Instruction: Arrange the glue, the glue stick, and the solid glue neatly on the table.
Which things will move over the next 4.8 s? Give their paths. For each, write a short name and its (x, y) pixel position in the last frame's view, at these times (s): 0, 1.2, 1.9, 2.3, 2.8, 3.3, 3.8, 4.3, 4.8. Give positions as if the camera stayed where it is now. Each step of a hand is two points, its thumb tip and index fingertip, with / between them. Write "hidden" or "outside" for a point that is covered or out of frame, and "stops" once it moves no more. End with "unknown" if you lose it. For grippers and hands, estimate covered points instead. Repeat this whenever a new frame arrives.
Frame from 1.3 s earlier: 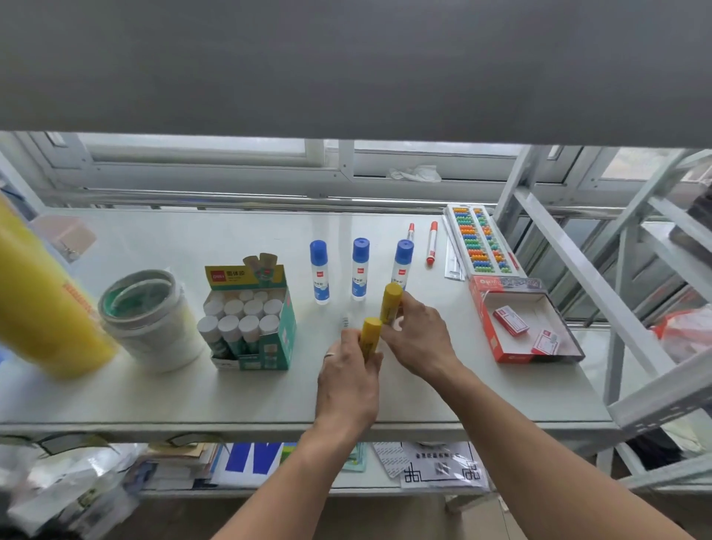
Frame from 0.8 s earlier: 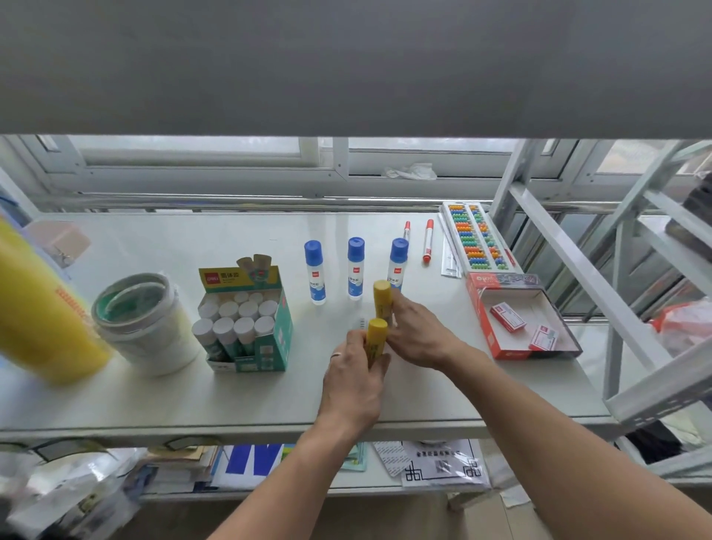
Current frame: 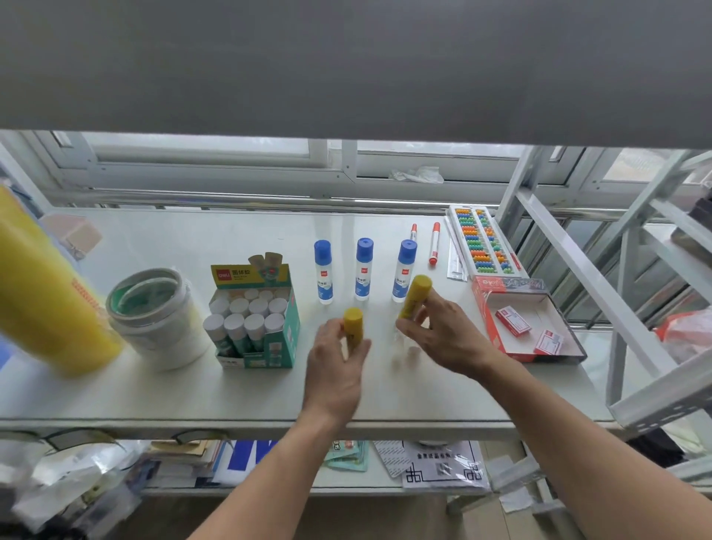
yellow glue stick: (353, 330) (323, 327) stops
yellow glue stick: (415, 298) (362, 324) (359, 324) stops
small translucent white glue stick: hidden hidden hidden hidden (380, 338) (433, 349) (426, 335) (420, 339) (414, 335)
small translucent white glue stick: hidden hidden (400, 320) (401, 321) (403, 322) (443, 323) (446, 326) (429, 329) (431, 328)
left hand: (370, 338)/(361, 330) (334, 342)/(318, 318) (332, 342)/(313, 315) (338, 350)/(308, 317) (403, 360)/(402, 328) (415, 359)/(412, 351) (420, 332)/(416, 306) (416, 342)/(413, 318) (410, 340)/(405, 311)
right hand: (397, 321)/(402, 304) (351, 335)/(364, 322) (347, 338)/(360, 327) (361, 348)/(372, 323) (403, 325)/(416, 332) (443, 331)/(439, 338) (437, 337)/(439, 329) (421, 339)/(429, 333) (421, 334)/(428, 334)

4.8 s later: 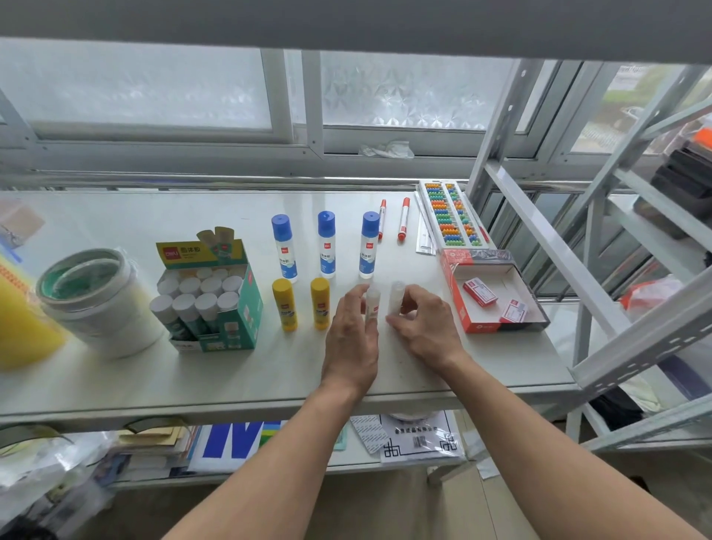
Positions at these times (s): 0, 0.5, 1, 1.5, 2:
left hand: (375, 314)/(369, 285) (373, 316)/(364, 279) (368, 313)/(354, 280) stops

